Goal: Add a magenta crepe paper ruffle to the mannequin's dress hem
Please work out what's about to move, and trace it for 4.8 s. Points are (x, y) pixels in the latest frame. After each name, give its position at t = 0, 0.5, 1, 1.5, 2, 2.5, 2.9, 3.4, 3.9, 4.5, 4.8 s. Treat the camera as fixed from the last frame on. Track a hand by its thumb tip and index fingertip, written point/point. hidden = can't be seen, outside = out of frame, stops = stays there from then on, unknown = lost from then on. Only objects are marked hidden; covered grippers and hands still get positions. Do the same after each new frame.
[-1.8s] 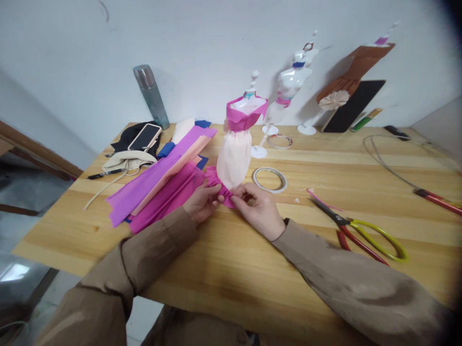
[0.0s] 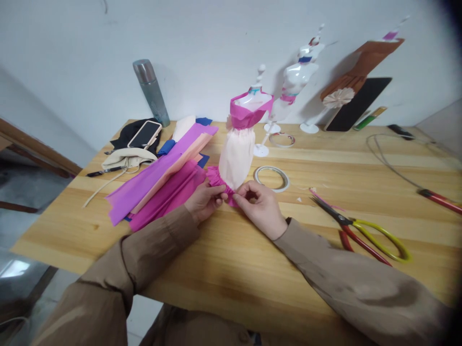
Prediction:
right hand: (235, 195)/(239, 201) (233, 196)/(238, 202) (231, 198)/(237, 206) (235, 196)/(241, 201) (235, 194)/(242, 199) (237, 192)/(242, 195) (243, 190)/(241, 191) (243, 185)/(243, 187) (243, 183)/(244, 184) stops

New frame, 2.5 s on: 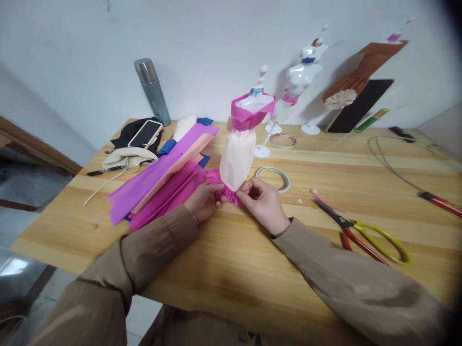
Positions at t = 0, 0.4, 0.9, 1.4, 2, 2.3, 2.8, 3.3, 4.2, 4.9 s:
left hand: (225, 187)/(226, 186) (225, 186)/(225, 186) (224, 187)/(224, 188) (221, 181)/(225, 186) (222, 183)/(225, 187) (225, 187)/(224, 187) (231, 194)/(229, 189) (233, 193)/(226, 188) (227, 186)/(227, 185) (225, 185)/(226, 185)
right hand: (237, 193)/(243, 196) (244, 191)/(242, 191) (244, 186)/(243, 188) (244, 183)/(245, 185) (243, 181)/(246, 180) (244, 180)/(246, 181) (245, 180)/(247, 180) (244, 180)/(246, 181) (247, 191)/(242, 195) (245, 192)/(241, 196)

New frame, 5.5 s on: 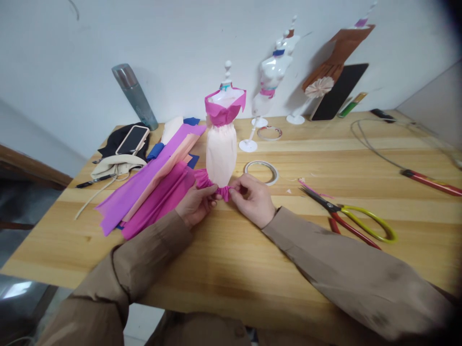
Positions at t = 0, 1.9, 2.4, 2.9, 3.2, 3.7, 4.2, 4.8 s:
magenta crepe paper ruffle: (215, 189) (215, 190) (215, 190) (214, 187) (214, 187) (216, 189) (216, 189) (209, 183)
left hand: (220, 187)/(218, 186) (217, 190)/(216, 188) (201, 185)/(199, 182) (200, 181)/(201, 186) (195, 178)/(198, 176) (205, 183)/(204, 192) (217, 195)/(211, 200) (231, 196)/(227, 198)
right hand: (232, 189)/(232, 194) (227, 149)/(235, 122) (241, 174)/(245, 157) (230, 187)/(232, 182) (233, 181)/(234, 179) (229, 184)/(233, 185) (230, 190)/(235, 189) (232, 190)/(236, 193)

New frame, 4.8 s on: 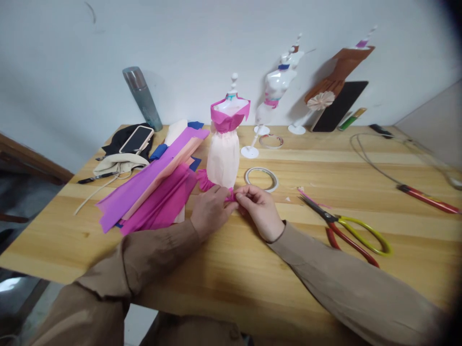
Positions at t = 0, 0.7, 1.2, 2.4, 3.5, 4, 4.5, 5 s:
magenta crepe paper ruffle: (210, 185) (208, 181) (207, 179) (206, 179) (209, 177) (209, 177) (205, 176) (203, 177)
left hand: (231, 200)/(227, 202) (227, 194)/(226, 203) (228, 194)/(225, 200) (226, 192)/(225, 198) (225, 190)/(225, 195) (230, 190)/(228, 196) (225, 190)/(225, 198) (225, 192)/(224, 200)
right hand: (232, 194)/(236, 197) (233, 186)/(234, 186) (235, 187)/(238, 178) (233, 188)/(235, 178) stops

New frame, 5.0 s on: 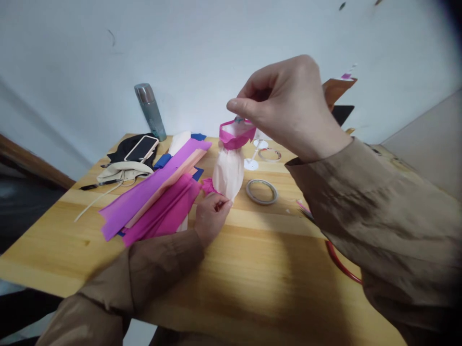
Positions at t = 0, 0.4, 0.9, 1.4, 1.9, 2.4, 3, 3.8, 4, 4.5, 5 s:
small mannequin in cream and magenta paper dress: (231, 161) (262, 168) (262, 210) (257, 212) stops
magenta crepe paper ruffle: (209, 186) (209, 172) (219, 208) (219, 212) (218, 205) stops
left hand: (229, 202)/(228, 210) (227, 192)/(223, 201) (231, 235)/(230, 238) (231, 237)/(231, 241) (230, 230)/(229, 236) (231, 225)/(230, 232) (229, 235)/(231, 239) (230, 229)/(229, 235) stops
right hand: (237, 101)/(240, 109) (320, 132)/(329, 146) (308, 203)/(314, 213) (244, 243)/(243, 259) (238, 247)/(235, 248) (238, 234)/(229, 232) (235, 231)/(242, 248) (230, 228)/(237, 243) (230, 228)/(236, 243) stops

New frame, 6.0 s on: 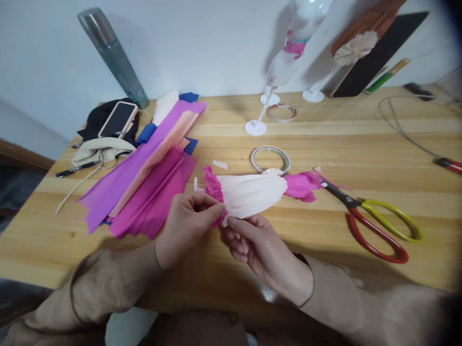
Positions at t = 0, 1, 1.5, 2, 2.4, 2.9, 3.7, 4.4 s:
magenta crepe paper ruffle: (214, 188) (214, 189) (214, 189) (212, 180) (211, 185) (212, 192) (216, 194) (220, 209)
left hand: (227, 207)/(224, 216) (223, 201)/(219, 210) (221, 197)/(218, 205) (219, 195)/(215, 202) (220, 210)/(221, 214) (222, 222)/(230, 215) (228, 225)/(235, 209) (200, 216)/(205, 212)
right hand: (225, 219)/(234, 227) (225, 220)/(234, 228) (225, 221)/(233, 227) (225, 220)/(227, 232) (227, 223)/(233, 247) (234, 215)/(229, 226) (234, 216)/(236, 229) (233, 220)/(245, 231)

